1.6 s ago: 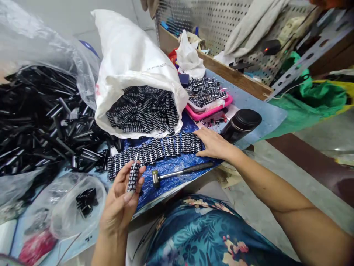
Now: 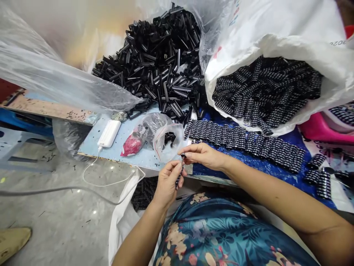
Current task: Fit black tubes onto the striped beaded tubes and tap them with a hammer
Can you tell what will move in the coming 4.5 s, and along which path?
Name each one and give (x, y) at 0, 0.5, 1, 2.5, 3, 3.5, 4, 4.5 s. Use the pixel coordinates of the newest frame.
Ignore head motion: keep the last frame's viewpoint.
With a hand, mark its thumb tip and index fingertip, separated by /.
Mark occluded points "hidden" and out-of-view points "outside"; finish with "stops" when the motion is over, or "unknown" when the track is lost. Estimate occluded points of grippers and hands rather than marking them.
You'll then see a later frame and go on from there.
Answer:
striped beaded tube: (179, 176) (167, 172) (169, 171) (176, 171) (193, 177) (209, 178) (220, 170) (211, 151)
small hammer with black handle: (282, 181) (282, 181) (282, 181) (282, 181) (282, 181) (282, 181) (282, 181) (296, 182)
left hand: (183, 164)/(183, 166) (164, 159)/(166, 158) (167, 160)/(169, 158) (173, 161)/(178, 161) (200, 167)/(199, 167) (219, 170)/(215, 169) (225, 166)/(216, 160) (233, 176)/(228, 175)
right hand: (186, 155)/(178, 154) (171, 146)/(170, 147) (173, 146)/(170, 146) (180, 151)/(175, 150) (206, 162)/(203, 151) (229, 167)/(225, 164) (225, 184)/(230, 155) (249, 180)/(247, 163)

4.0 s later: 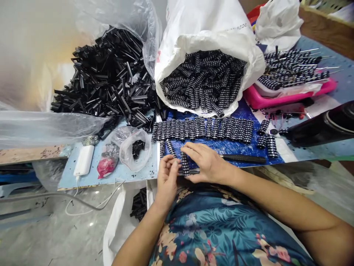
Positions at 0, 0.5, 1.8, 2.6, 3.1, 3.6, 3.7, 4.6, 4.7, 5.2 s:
striped beaded tube: (185, 163) (178, 149) stops
striped beaded tube: hidden hidden (181, 168) (136, 182) (143, 182) (142, 176) (141, 178) (137, 180) (137, 179) (139, 178)
left hand: (176, 161)/(174, 157) (186, 168)/(187, 167) (180, 155)/(184, 155) (133, 171)/(141, 169) (142, 169)/(150, 166) (142, 165)/(148, 164) (138, 166)/(141, 160) (133, 169)/(140, 165) (133, 168)/(140, 165) (138, 169)/(141, 163)
right hand: (187, 175)/(180, 150) (203, 166)/(199, 151) (192, 180)/(184, 158) (139, 151)/(140, 152) (142, 157)/(147, 152) (140, 162)/(148, 160) (139, 162)/(143, 158) (148, 153)/(146, 154) (146, 153)/(146, 154) (138, 156)/(136, 155)

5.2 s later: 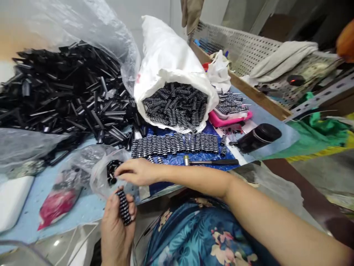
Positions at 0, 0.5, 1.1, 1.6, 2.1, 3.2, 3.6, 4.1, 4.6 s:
striped beaded tube: (124, 207) (155, 196) (164, 187) (212, 157) (181, 160) (167, 162) stops
striped beaded tube: hidden hidden hidden hidden (235, 148) (229, 136) (142, 195) (116, 219) (129, 215)
small hammer with black handle: (210, 162) (210, 162) (210, 162) (219, 162) hidden (221, 162) stops
left hand: (123, 194)/(123, 188) (155, 188)/(156, 186) (169, 177)/(166, 175) (201, 169)/(202, 163) unknown
right hand: (120, 179)/(116, 178) (157, 179)/(149, 179) (171, 192)/(164, 170) (217, 170)/(218, 145) (191, 174)/(185, 150) (218, 144)/(220, 131) (145, 186)/(139, 179) (117, 184)/(116, 185) (131, 185)/(131, 186)

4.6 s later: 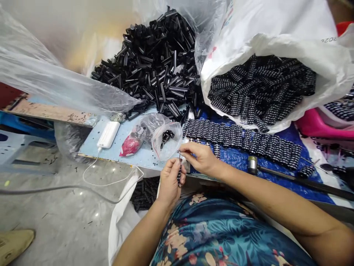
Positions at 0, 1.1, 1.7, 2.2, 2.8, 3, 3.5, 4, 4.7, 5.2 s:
striped beaded tube: (180, 176) (178, 173) (172, 171) (170, 171) (167, 172) (167, 173) (167, 171) (158, 165) (169, 169) (175, 167)
left hand: (180, 160)/(180, 160) (179, 161)/(180, 162) (174, 159)/(175, 160) (170, 158)/(171, 159) (168, 160)/(166, 157) (169, 160)/(167, 158) (166, 159)/(161, 153) (155, 155)/(158, 154) (168, 156)/(170, 155) (175, 156)/(177, 156)
right hand: (183, 154)/(181, 154) (182, 146)/(175, 149) (176, 149)/(172, 151) (171, 151)/(169, 150) (168, 150)/(164, 152) (169, 151)/(164, 153) (165, 156)/(160, 152) (169, 134)/(169, 134) (172, 142)/(171, 139) (179, 147)/(177, 146)

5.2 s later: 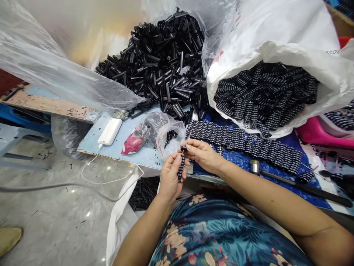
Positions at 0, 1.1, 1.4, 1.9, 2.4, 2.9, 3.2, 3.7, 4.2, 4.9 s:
striped beaded tube: (181, 167) (166, 167) (178, 169) (199, 175) (234, 167) (235, 161) stops
striped beaded tube: (305, 177) (305, 177) (305, 177) (305, 177) (305, 177) (316, 174) (312, 174) (178, 178) stops
left hand: (182, 156)/(182, 156) (164, 156)/(163, 152) (178, 159)/(178, 157) (204, 164)/(202, 162) (231, 171)/(220, 164) (245, 176)/(234, 174) (261, 182)/(250, 185) (187, 161)/(185, 164) (178, 162)/(181, 165) (173, 162)/(176, 157)
right hand: (186, 147)/(182, 146) (174, 136)/(170, 135) (183, 151)/(178, 147) (207, 180)/(203, 159) (234, 180)/(239, 156) (315, 173)/(324, 165) (320, 179)/(332, 170) (188, 156)/(186, 155) (179, 151)/(174, 150) (182, 156)/(178, 152)

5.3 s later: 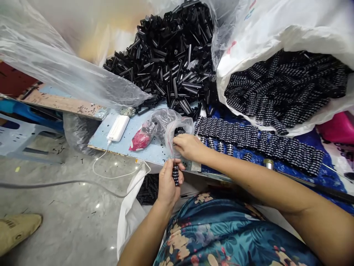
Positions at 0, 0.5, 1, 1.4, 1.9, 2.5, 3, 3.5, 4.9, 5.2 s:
striped beaded tube: (175, 175) (175, 174) (189, 172) (189, 171) (180, 171) (185, 170) (179, 168) (173, 171) (182, 171) (177, 171)
left hand: (174, 159)/(179, 161) (175, 159)/(177, 161) (192, 159)/(195, 162) (193, 159)/(194, 162) (177, 155)/(183, 161) (186, 158)/(190, 161) (175, 155)/(178, 154) (180, 157)/(181, 157) (179, 159)/(179, 155) (173, 158)/(177, 157)
right hand: (175, 146)/(174, 146) (176, 146)/(174, 145) (193, 144)/(190, 149) (193, 150)/(190, 154) (180, 135)/(178, 136) (189, 151)/(184, 149) (181, 143)/(179, 144) (176, 134)/(174, 134) (184, 152)/(180, 149) (177, 138)/(174, 137)

